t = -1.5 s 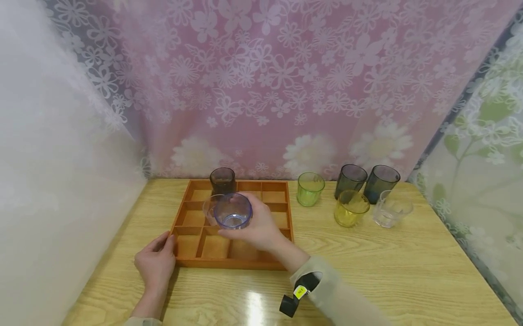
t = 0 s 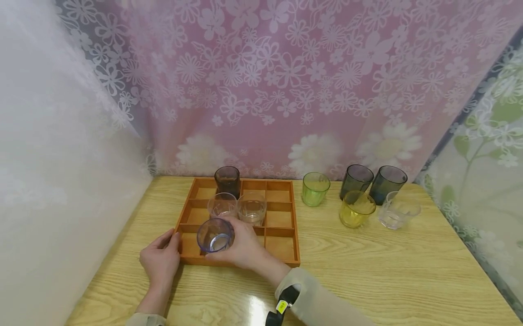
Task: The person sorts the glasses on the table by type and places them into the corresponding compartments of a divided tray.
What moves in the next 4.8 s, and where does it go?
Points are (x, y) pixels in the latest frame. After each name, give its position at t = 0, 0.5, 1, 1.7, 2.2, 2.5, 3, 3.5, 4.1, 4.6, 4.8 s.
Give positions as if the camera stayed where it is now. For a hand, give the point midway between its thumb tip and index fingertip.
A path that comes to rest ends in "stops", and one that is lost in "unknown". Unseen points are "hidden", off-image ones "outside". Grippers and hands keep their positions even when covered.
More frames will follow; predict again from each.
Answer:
right hand: (217, 235) (226, 233) (251, 235) (297, 224) (325, 216) (338, 214) (366, 209) (370, 207) (361, 203) stops

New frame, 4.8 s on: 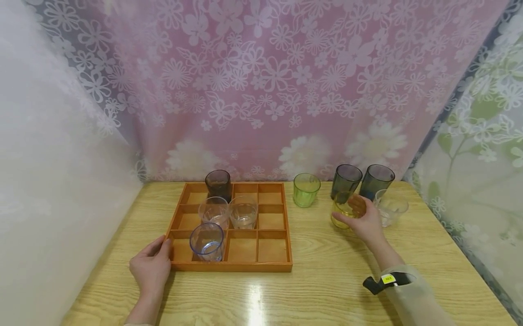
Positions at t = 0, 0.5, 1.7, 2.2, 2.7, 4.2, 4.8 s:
yellow glass: (347, 209) (342, 210) (292, 219) (272, 225) (255, 231) (243, 241) (243, 242)
right hand: (349, 203) (342, 204) (287, 218) (267, 225) (252, 232) (242, 241) (246, 239)

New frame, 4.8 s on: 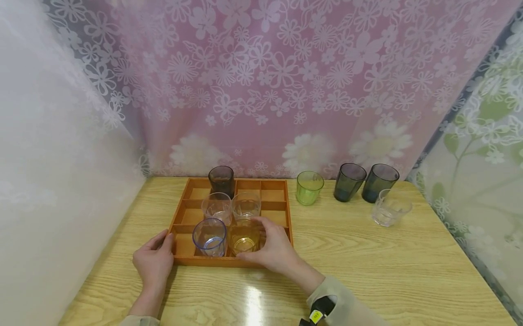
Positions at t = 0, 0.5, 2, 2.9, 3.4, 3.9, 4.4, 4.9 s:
right hand: (249, 235) (250, 235) (315, 217) (370, 209) (405, 201) (403, 200) (396, 197) (390, 196)

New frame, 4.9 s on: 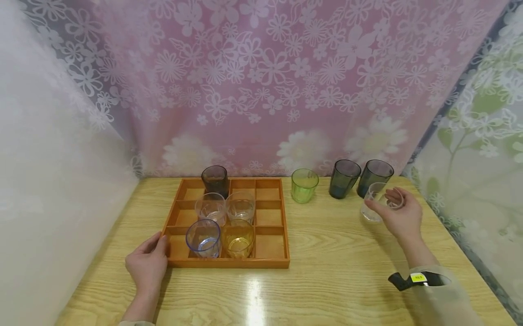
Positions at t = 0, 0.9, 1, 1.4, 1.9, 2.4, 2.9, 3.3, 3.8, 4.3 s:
clear glass: (382, 202) (327, 199) (320, 200) (294, 203) (277, 204) (272, 204) (271, 207) stops
right hand: (385, 192) (328, 191) (320, 192) (294, 195) (278, 197) (272, 198) (272, 204) (272, 206) (275, 205) (276, 205)

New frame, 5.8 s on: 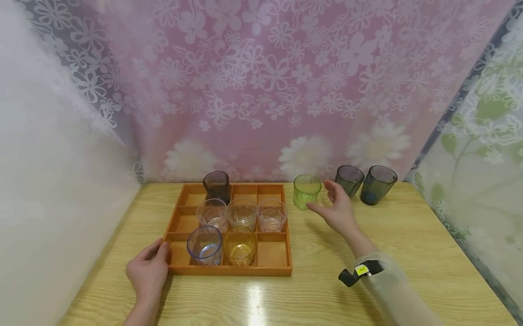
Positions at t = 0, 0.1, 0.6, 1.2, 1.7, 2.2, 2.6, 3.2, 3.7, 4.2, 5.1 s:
green glass: (306, 191) (306, 191) (307, 191) (308, 189) (313, 192) (316, 200) (313, 210) (291, 231) (276, 239) (274, 243) (274, 245)
right hand: (321, 192) (321, 191) (314, 188) (309, 186) (314, 188) (313, 196) (309, 207) (288, 231) (273, 239) (271, 242) (278, 243)

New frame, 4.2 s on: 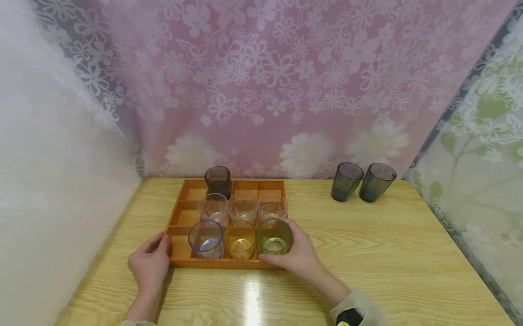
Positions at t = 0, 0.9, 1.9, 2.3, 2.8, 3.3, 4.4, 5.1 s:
tall dark gray glass: (346, 181) (346, 181) (346, 181) (346, 181) (346, 181) (346, 179) (326, 169) (285, 167)
right hand: (271, 237) (279, 238) (332, 212) (350, 200) (351, 188) (352, 178) (325, 166) (284, 166)

